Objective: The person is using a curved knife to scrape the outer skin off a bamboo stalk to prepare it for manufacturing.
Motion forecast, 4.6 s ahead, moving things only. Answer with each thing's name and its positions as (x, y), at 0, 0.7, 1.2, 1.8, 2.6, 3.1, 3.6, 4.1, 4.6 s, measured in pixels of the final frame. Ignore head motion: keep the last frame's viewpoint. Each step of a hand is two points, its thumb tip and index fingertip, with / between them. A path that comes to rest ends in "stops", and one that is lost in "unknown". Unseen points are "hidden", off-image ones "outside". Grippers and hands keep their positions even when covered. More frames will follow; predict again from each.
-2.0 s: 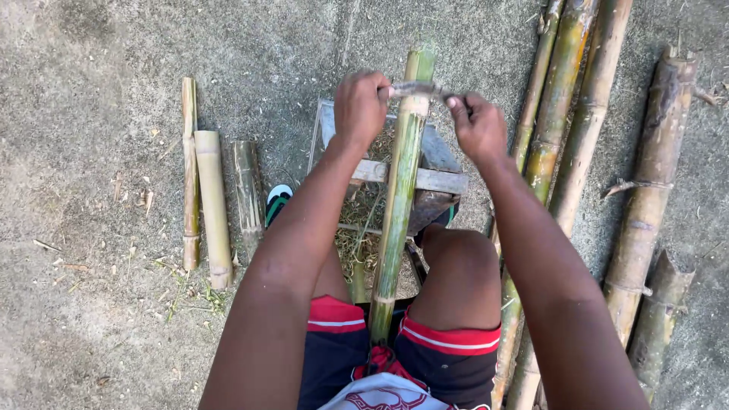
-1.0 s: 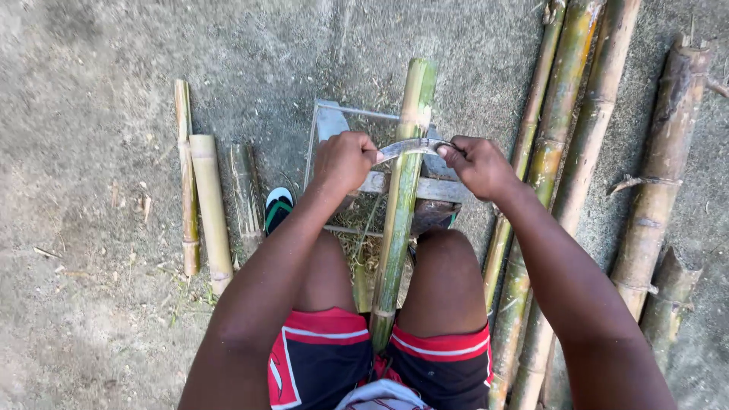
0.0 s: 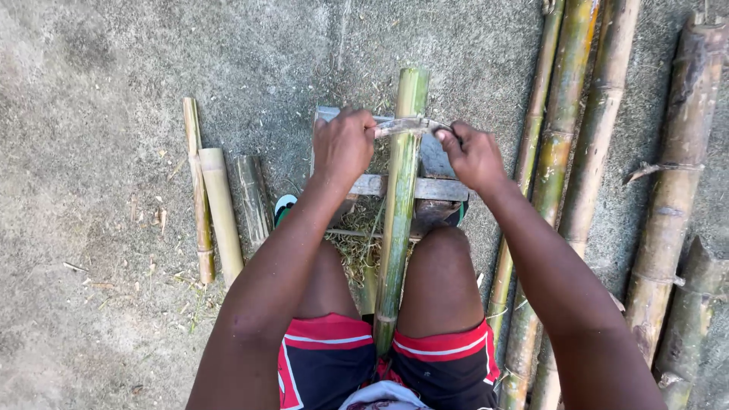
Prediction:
curved knife: (418, 125) (424, 66) (420, 138) (425, 72) (428, 60) (424, 118) (419, 152) (417, 166) (409, 250)
left hand: (370, 136)/(371, 134) (379, 73)/(375, 75) (375, 146)/(375, 148) (374, 72)/(375, 76) (382, 63)/(386, 66) (382, 129)/(382, 127) (373, 157)/(374, 160) (381, 165)/(375, 166) (369, 249)/(369, 253)
right hand: (440, 133)/(448, 144) (447, 74)/(458, 92) (441, 146)/(451, 158) (445, 83)/(457, 100) (447, 70)/(449, 85) (439, 125)/(448, 135) (439, 157)/(449, 168) (439, 178)/(454, 188) (433, 259)/(443, 265)

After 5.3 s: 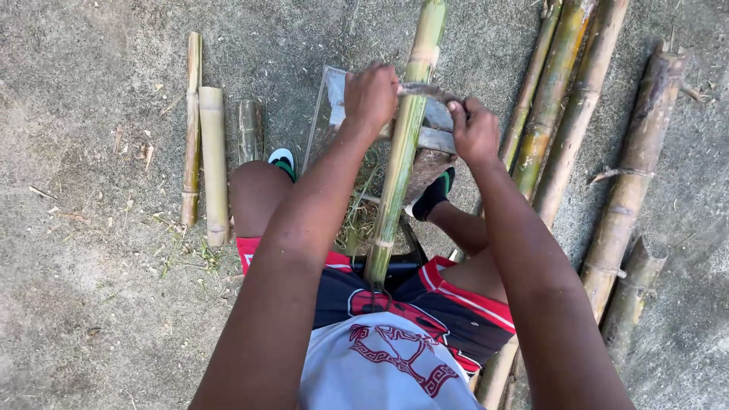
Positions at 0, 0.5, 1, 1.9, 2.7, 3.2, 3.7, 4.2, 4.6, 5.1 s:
curved knife: (431, 91) (425, 121) (411, 181) (454, 157) (449, 62) (449, 55) (440, 116) (477, 120) (515, 79) (448, 51)
green partly scraped bamboo stalk: (403, 145) (403, 145) (403, 145) (398, 144) (410, 131) (410, 131) (410, 131) (404, 145) (402, 129) (401, 145)
left hand: (395, 87)/(392, 89) (388, 120)/(386, 119) (377, 177)/(372, 177) (412, 215)/(375, 175) (395, 114)/(384, 97) (409, 49)/(399, 54) (400, 109)/(392, 117) (403, 180)/(380, 151) (405, 189)/(388, 166) (417, 137)/(386, 100)
right hand: (450, 102)/(459, 117) (443, 133)/(454, 143) (431, 192)/(438, 198) (472, 191)/(462, 203) (477, 85)/(481, 103) (475, 76)/(483, 92) (466, 135)/(472, 149) (490, 153)/(480, 167) (518, 121)/(500, 135) (479, 77)/(476, 98)

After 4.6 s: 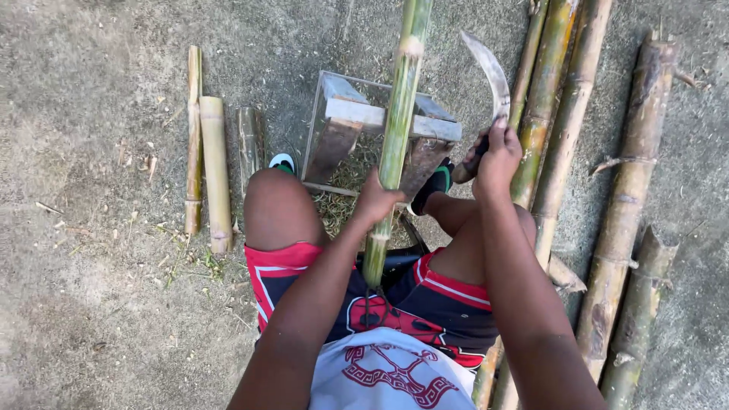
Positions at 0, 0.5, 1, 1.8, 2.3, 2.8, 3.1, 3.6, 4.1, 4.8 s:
curved knife: (496, 82) (432, 62) (428, 8) (416, 49) (419, 8) (415, 75) (428, 10) (421, 35) (425, 22) (410, 73)
left hand: (401, 195)/(385, 174) (409, 141)/(378, 108) (391, 9)/(387, 14) (378, 55)/(379, 58) (383, 10)/(380, 17) (381, 79)/(376, 81) (390, 2)/(389, 7) (383, 28)/(377, 32) (389, 22)/(385, 26) (370, 75)/(368, 80)
right hand: (502, 120)/(487, 134) (462, 83)/(461, 103) (448, 15)/(457, 34) (441, 53)/(448, 70) (440, 16)/(450, 32) (438, 81)/(446, 99) (449, 17)/(454, 36) (442, 42)/(446, 64) (449, 34)/(451, 52) (434, 76)/(442, 93)

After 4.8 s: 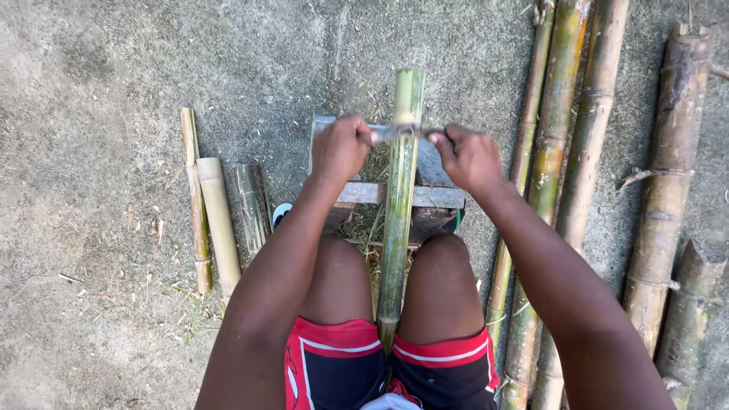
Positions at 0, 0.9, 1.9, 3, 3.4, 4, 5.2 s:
curved knife: (410, 131) (420, 60) (419, 60) (419, 83) (422, 73) (407, 75) (425, 60)
left hand: (367, 136)/(365, 142) (381, 58)/(369, 65) (373, 63)/(366, 69) (374, 77)/(375, 83) (377, 78)/(375, 78) (371, 76)/(364, 80) (423, 140)/(399, 114)
right hand: (436, 135)/(448, 148) (442, 67)/(451, 88) (438, 65)/(443, 85) (440, 88)/(443, 105) (436, 85)/(441, 100) (426, 85)/(431, 100) (458, 71)/(460, 91)

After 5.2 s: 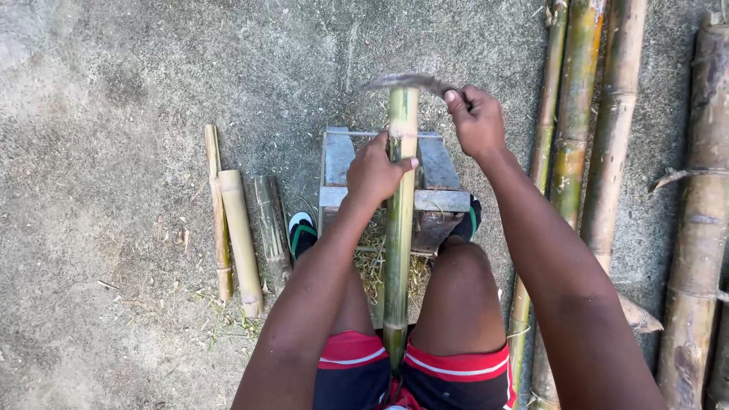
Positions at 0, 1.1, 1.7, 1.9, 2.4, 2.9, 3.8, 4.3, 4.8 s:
curved knife: (417, 81) (413, 126) (417, 108) (413, 158) (410, 85) (410, 139) (411, 99) (408, 114) (415, 120)
left hand: (416, 162)/(392, 135) (368, 139)/(367, 141) (371, 115)/(371, 114) (367, 169)/(370, 170) (366, 96)/(362, 96) (363, 153)/(364, 157) (367, 111)/(364, 112) (361, 124)/(360, 127) (367, 136)/(357, 111)
right hand: (451, 91)/(454, 111) (442, 129)/(449, 147) (442, 115)/(450, 131) (440, 156)/(446, 169) (435, 93)/(447, 110) (439, 143)/(437, 154) (439, 104)/(454, 118) (435, 116)/(447, 136) (440, 147)/(453, 151)

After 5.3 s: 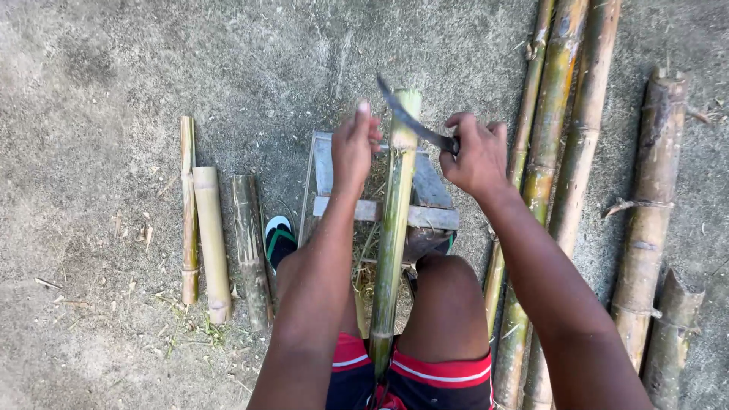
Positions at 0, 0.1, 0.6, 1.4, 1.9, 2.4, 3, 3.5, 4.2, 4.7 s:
curved knife: (415, 124) (406, 127) (408, 97) (407, 100) (406, 76) (406, 93) (407, 88) (444, 73) (406, 123) (407, 93)
left hand: (365, 112)/(378, 124) (378, 106)/(383, 114) (378, 72)/(387, 89) (382, 68)/(385, 86) (383, 47)/(387, 66) (381, 61)/(388, 79) (397, 57)/(394, 79) (432, 151)/(397, 130) (401, 115)/(394, 122) (380, 67)/(384, 86)
right hand: (450, 152)/(453, 124) (445, 146)/(445, 129) (453, 89)/(454, 94) (440, 102)/(437, 95) (441, 82)/(436, 72) (442, 95)/(433, 87) (438, 101)/(427, 90) (452, 107)/(454, 94) (448, 127)/(441, 113) (449, 94)/(447, 90)

